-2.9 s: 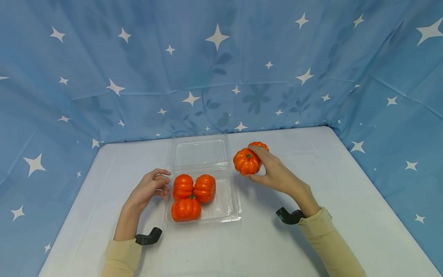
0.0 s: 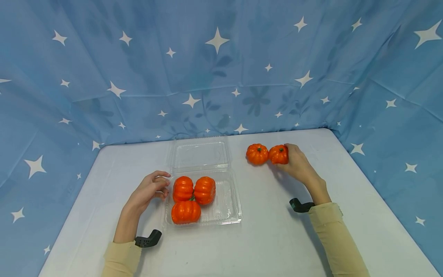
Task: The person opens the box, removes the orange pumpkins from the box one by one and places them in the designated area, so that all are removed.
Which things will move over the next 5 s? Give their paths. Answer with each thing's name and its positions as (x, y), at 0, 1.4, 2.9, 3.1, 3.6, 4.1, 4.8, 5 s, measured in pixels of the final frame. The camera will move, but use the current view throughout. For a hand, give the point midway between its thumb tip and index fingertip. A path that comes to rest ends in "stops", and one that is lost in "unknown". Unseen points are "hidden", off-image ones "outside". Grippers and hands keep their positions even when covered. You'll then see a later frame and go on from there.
right hand: (286, 155) (284, 159) (267, 155) (265, 156) (260, 158) (253, 164) (244, 169) (241, 171)

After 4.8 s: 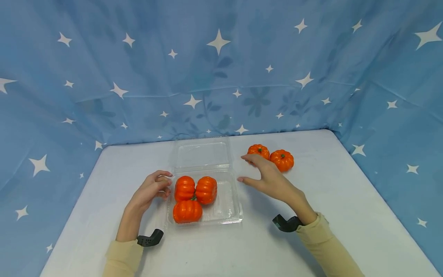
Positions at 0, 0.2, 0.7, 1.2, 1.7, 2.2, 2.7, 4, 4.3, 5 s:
small orange pumpkin: (206, 190) (206, 190) (206, 190) (206, 190) (206, 190) (205, 190) (208, 193) (212, 191) (213, 188) (221, 181)
right hand: (245, 169) (242, 171) (229, 175) (218, 179) (208, 182) (206, 189) (209, 195) (215, 189) (218, 187) (229, 181)

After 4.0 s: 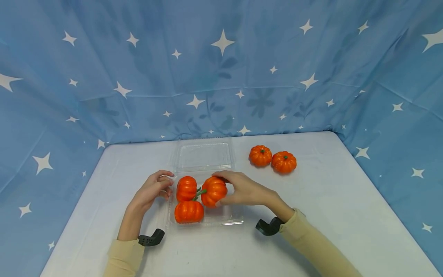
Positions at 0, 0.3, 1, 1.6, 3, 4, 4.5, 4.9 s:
small orange pumpkin: (214, 192) (216, 189) (224, 182) (240, 168) (260, 173) (258, 172) stops
right hand: (218, 190) (220, 188) (231, 182) (247, 168) (266, 173) (267, 173) (265, 169) (253, 171)

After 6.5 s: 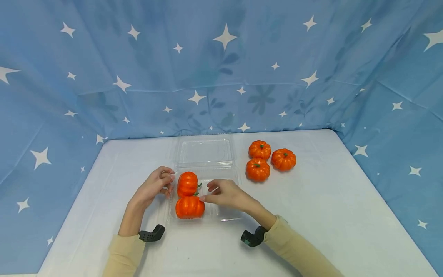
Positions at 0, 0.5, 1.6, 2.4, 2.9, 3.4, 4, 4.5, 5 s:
small orange pumpkin: (190, 207) (189, 207) (192, 207) (198, 209) (207, 201) (222, 181) (241, 167) (256, 161) (272, 162)
right hand: (207, 194) (198, 202) (198, 206) (204, 209) (212, 202) (228, 183) (248, 169) (262, 165) (277, 163)

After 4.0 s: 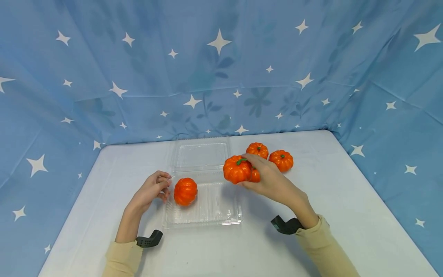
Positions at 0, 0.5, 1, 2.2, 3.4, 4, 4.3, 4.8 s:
small orange pumpkin: (237, 169) (252, 164) (269, 164) (276, 174) (269, 176) stops
right hand: (244, 171) (259, 167) (274, 164) (282, 176) (275, 176) (268, 170) (261, 167) (251, 165)

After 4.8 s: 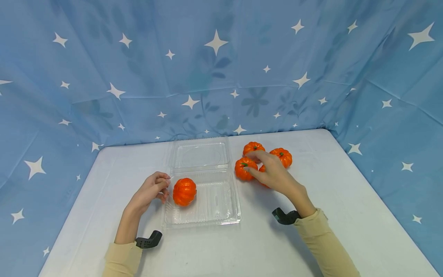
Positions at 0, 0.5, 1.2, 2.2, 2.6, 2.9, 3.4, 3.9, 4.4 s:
small orange pumpkin: (185, 192) (185, 192) (185, 192) (185, 192) (185, 192) (185, 192) (183, 194) (183, 204) (181, 208)
right hand: (249, 164) (242, 164) (229, 170) (206, 176) (201, 177) (197, 182) (194, 187) (188, 192) (182, 200)

